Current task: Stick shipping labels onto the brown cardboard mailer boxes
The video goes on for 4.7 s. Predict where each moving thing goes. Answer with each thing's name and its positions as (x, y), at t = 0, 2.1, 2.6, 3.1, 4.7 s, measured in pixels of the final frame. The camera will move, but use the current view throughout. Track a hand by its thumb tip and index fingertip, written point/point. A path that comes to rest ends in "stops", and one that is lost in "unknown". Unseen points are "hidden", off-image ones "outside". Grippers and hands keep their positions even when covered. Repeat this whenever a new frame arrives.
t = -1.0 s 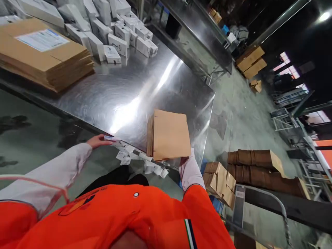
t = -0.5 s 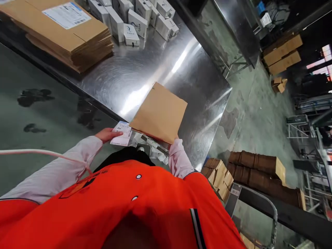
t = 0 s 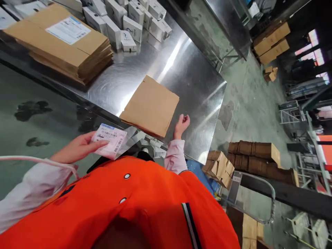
strip of shipping labels: (110, 140) hidden (150, 135) (148, 129) hidden
flat brown cardboard mailer: hidden (197, 108) (195, 132) (195, 132) hidden
flat brown cardboard mailer: hidden hidden (146, 104) (146, 104) (196, 131)

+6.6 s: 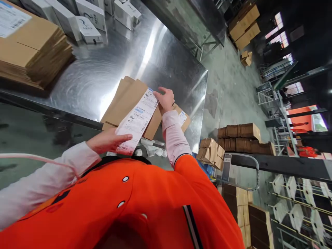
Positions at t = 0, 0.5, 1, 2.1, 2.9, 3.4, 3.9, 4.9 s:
strip of shipping labels: (135, 124) (129, 110) (126, 95) (134, 120) (130, 93) (145, 120) (131, 133) (99, 127)
flat brown cardboard mailer: (134, 107) (148, 113) (183, 117) (182, 124) (182, 124) hidden hidden hidden
flat brown cardboard mailer: hidden hidden (150, 113) (150, 113) (150, 114) (180, 124) stops
left hand: (135, 142)/(133, 139) (123, 104)/(120, 108) (131, 113)/(127, 102) (139, 135)/(136, 128) (130, 100)/(127, 103) (138, 131)/(133, 127) (135, 125)/(129, 131) (98, 146)/(97, 144)
right hand: (155, 91)/(160, 89) (140, 122)/(145, 113) (185, 122)/(192, 118) (147, 90)/(149, 90) (155, 120)/(165, 116) (143, 126)/(143, 120) (135, 122)/(134, 124) (123, 108)/(128, 99)

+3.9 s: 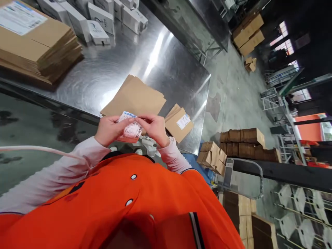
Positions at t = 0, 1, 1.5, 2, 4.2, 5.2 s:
strip of shipping labels: (130, 127) (100, 120) (129, 108) (134, 124) (123, 84) (134, 114)
flat brown cardboard mailer: (135, 100) (135, 100) (152, 92) (184, 126) hidden hidden
flat brown cardboard mailer: hidden hidden hidden (139, 102) (182, 119) (182, 120)
left hand: (134, 120)/(128, 126) (97, 139)/(97, 137) (124, 98)/(126, 96) (135, 126)/(130, 126) (130, 102)/(128, 97) (138, 124)/(136, 122)
right hand: (134, 117)/(134, 119) (125, 104)/(129, 96) (160, 112)/(168, 107) (136, 127)/(144, 113) (185, 122)/(192, 119) (148, 89)/(150, 89)

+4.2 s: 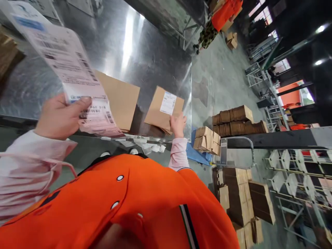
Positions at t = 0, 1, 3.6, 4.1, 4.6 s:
strip of shipping labels: (75, 80) (107, 114) (107, 122) (84, 102) (95, 84)
flat brown cardboard mailer: hidden hidden (93, 106) (116, 108) (162, 109)
left hand: (91, 101)/(90, 96) (112, 124)/(111, 122) (113, 139)/(110, 140) (85, 106)/(85, 109) (105, 100)/(101, 95)
right hand: (169, 113)/(177, 108) (118, 82)/(121, 82) (116, 83)/(120, 79) (118, 119)/(117, 112) (165, 114)/(172, 108)

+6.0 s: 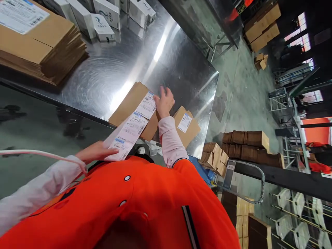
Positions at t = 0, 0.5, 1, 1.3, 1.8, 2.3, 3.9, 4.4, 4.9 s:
strip of shipping labels: (129, 131) (126, 115) (145, 110) (147, 131) (142, 129) (135, 128) hidden (145, 127) (139, 128)
flat brown cardboard mailer: (134, 111) (148, 116) (173, 124) (184, 128) (184, 128) (184, 128) (184, 128) hidden hidden
flat brown cardboard mailer: hidden hidden (141, 106) (141, 106) (141, 106) (141, 106) (162, 110) (185, 130) (185, 130)
left hand: (121, 152)/(120, 148) (138, 105)/(134, 105) (145, 119)/(147, 107) (142, 140)/(141, 134) (145, 123)/(135, 129) (139, 122)/(135, 122) unknown
right hand: (153, 96)/(158, 89) (153, 125)/(153, 118) unknown

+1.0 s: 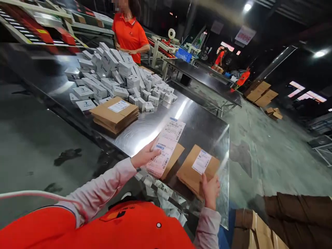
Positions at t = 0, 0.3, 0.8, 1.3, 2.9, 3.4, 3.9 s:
strip of shipping labels: (165, 147) (164, 165) (160, 165) (154, 164) hidden (163, 163) (158, 164)
flat brown cardboard mailer: (188, 167) (200, 173) (200, 173) (200, 173) (200, 173) hidden hidden
flat brown cardboard mailer: (174, 158) (174, 158) (174, 158) (174, 158) (178, 151) (198, 170) (198, 170)
left hand: (164, 152)/(167, 146) (159, 171)/(159, 168) (163, 159)/(155, 164) (159, 158)/(156, 159) unknown

